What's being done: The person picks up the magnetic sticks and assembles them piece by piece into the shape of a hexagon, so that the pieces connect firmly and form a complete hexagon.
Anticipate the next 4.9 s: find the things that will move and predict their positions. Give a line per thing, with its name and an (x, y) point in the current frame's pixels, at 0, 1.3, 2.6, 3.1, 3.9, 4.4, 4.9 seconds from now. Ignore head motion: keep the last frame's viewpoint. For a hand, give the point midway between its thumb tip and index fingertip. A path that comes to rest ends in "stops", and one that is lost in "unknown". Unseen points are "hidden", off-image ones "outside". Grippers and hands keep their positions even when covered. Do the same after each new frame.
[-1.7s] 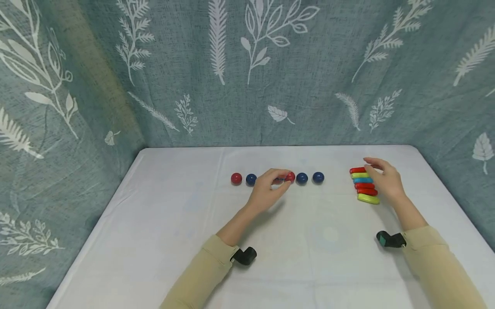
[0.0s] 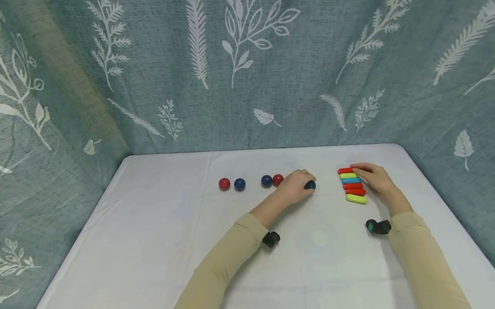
dark blue magnetic ball: (310, 185) (273, 223) (242, 251) stops
red magnetic stick: (346, 171) (346, 171) (344, 171) (332, 172) (296, 201) (273, 228) (259, 240)
left hand: (303, 184) (267, 221) (237, 246) stops

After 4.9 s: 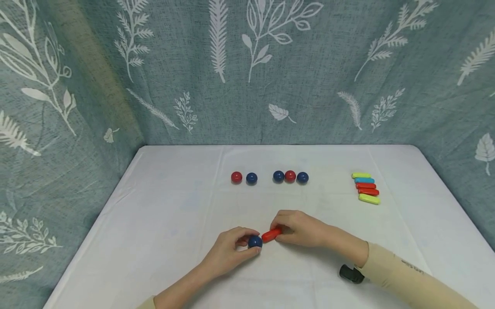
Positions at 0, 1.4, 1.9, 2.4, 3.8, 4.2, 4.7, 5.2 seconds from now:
dark blue magnetic ball: (302, 178) (304, 182) (295, 205) (288, 223) (287, 226) (286, 226) (283, 228) (283, 229)
left hand: (250, 239) (251, 240) (251, 240) (251, 240) (271, 227) (278, 222) (275, 225) (275, 226)
right hand: (263, 233) (288, 182) (280, 205) (273, 223) (277, 225) (303, 201) (340, 175) (337, 174)

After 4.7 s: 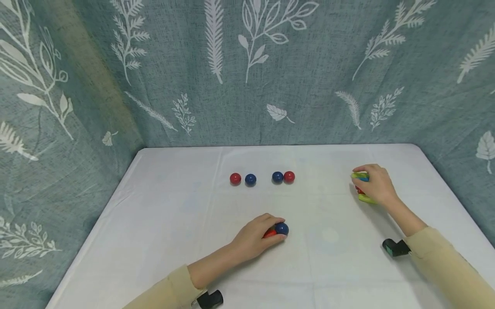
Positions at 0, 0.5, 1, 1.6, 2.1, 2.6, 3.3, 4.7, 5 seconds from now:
dark blue magnetic ball: (282, 229) (282, 230) (280, 231) (277, 230) (275, 230) (274, 230) (267, 229) (263, 229) (259, 227)
red magnetic ball: (289, 177) (289, 177) (289, 177) (289, 177) (289, 177) (289, 177) (289, 177) (290, 201) (291, 211)
yellow-green magnetic stick: (360, 175) (356, 175) (339, 180) (316, 197) (296, 217) (288, 223) (282, 225) (279, 224) (274, 222)
left hand: (274, 226) (274, 227) (272, 228) (270, 228) (268, 228) (267, 228) (267, 227) (263, 226) (259, 224)
right hand: (340, 175) (337, 174) (321, 179) (300, 198) (281, 217) (273, 224) (272, 224) (278, 200) (278, 211)

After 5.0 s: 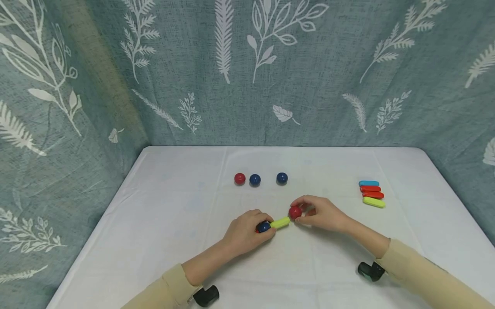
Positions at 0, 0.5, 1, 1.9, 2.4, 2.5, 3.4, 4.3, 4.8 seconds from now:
dark blue magnetic ball: hidden hidden (227, 236) (221, 240) (218, 240) stops
red magnetic ball: (295, 212) (294, 216) (295, 219) (288, 222) (285, 223) stops
yellow-green magnetic stick: (280, 223) (279, 222) (278, 224) (276, 226) (272, 227) stops
light blue magnetic stick: (369, 183) (369, 183) (369, 183) (368, 182) (367, 182) (365, 181) (322, 196) (300, 220) (298, 222)
left hand: (264, 225) (262, 225) (271, 220) (280, 221) (276, 222) stops
right hand: (283, 212) (282, 217) (282, 219) (330, 186) (347, 180) (345, 180) (308, 195) (286, 218) (287, 220)

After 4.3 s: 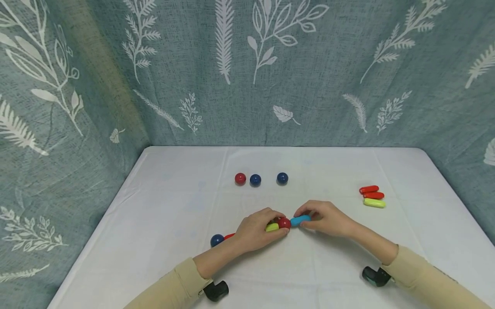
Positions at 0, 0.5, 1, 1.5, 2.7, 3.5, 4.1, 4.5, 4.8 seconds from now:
dark blue magnetic ball: (217, 240) (215, 240) (210, 242) (208, 243) (205, 240) (200, 240) (200, 239) (199, 239) (193, 240)
dark blue magnetic ball: hidden hidden (243, 232) (242, 232) (238, 231) (234, 230) (235, 231) (233, 231) (228, 232)
dark blue magnetic ball: (282, 179) (282, 179) (282, 179) (282, 179) (296, 199) (300, 218) (301, 219) (300, 220) (294, 221)
red magnetic ball: (284, 224) (282, 225) (280, 224) (279, 225) (275, 225) (269, 222) hidden hidden hidden
red magnetic stick: (230, 236) (228, 237) (227, 238) (225, 238) (222, 237) (217, 236) (217, 235) (216, 235) (211, 237)
yellow-green magnetic stick: (271, 227) (270, 228) hidden hidden hidden hidden (245, 229) (247, 229) (240, 230)
light blue magnetic stick: (300, 221) (299, 222) (294, 222) (293, 225) (290, 226) (284, 222) (288, 221) (288, 221) (282, 223)
left hand: (276, 223) (274, 223) (283, 223) (282, 224) (279, 225) (273, 222) (288, 216) (290, 217) (286, 219)
right hand: (286, 218) (287, 220) (284, 218) (277, 180) (283, 198) (286, 218) (293, 219) (316, 202) (344, 187)

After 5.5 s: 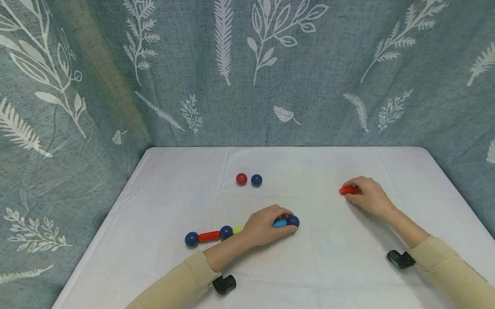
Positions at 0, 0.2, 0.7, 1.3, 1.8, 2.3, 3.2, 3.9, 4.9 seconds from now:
dark blue magnetic ball: (192, 239) (192, 240) (192, 240) (191, 239) (184, 237) (176, 239) (172, 240) stops
dark blue magnetic ball: (226, 233) (226, 233) (226, 233) (226, 232) (219, 232) (210, 235) (206, 235) stops
dark blue magnetic ball: (292, 221) (292, 222) (292, 222) (292, 222) (285, 222) (281, 224) (280, 227) (276, 226) (270, 224)
dark blue magnetic ball: (257, 180) (257, 180) (257, 180) (257, 180) (257, 180) (257, 180) (258, 183) (296, 207) (302, 219)
red magnetic ball: hidden hidden hidden hidden hidden (243, 229) (239, 230) (238, 229) (252, 215)
red magnetic stick: (209, 236) (209, 236) (209, 236) (209, 236) (202, 235) (193, 237) (189, 238) stops
yellow-green magnetic stick: (238, 230) (238, 230) (238, 230) (238, 230) (233, 230) (227, 233) (223, 233) (221, 233) (215, 231)
light blue magnetic stick: (279, 224) (279, 224) (279, 224) (279, 224) (277, 226) hidden hidden hidden (259, 225)
red magnetic stick: (349, 190) (338, 197) (314, 215) (309, 220) (302, 222) (293, 224) (293, 228) (289, 227) (286, 222)
left hand: (283, 220) (283, 220) (283, 220) (283, 220) (283, 221) (283, 224) (282, 228) (278, 227) (262, 221)
right hand: (332, 190) (322, 196) (298, 215) (293, 220) (294, 221) (284, 216) (247, 184) (283, 206) (283, 220)

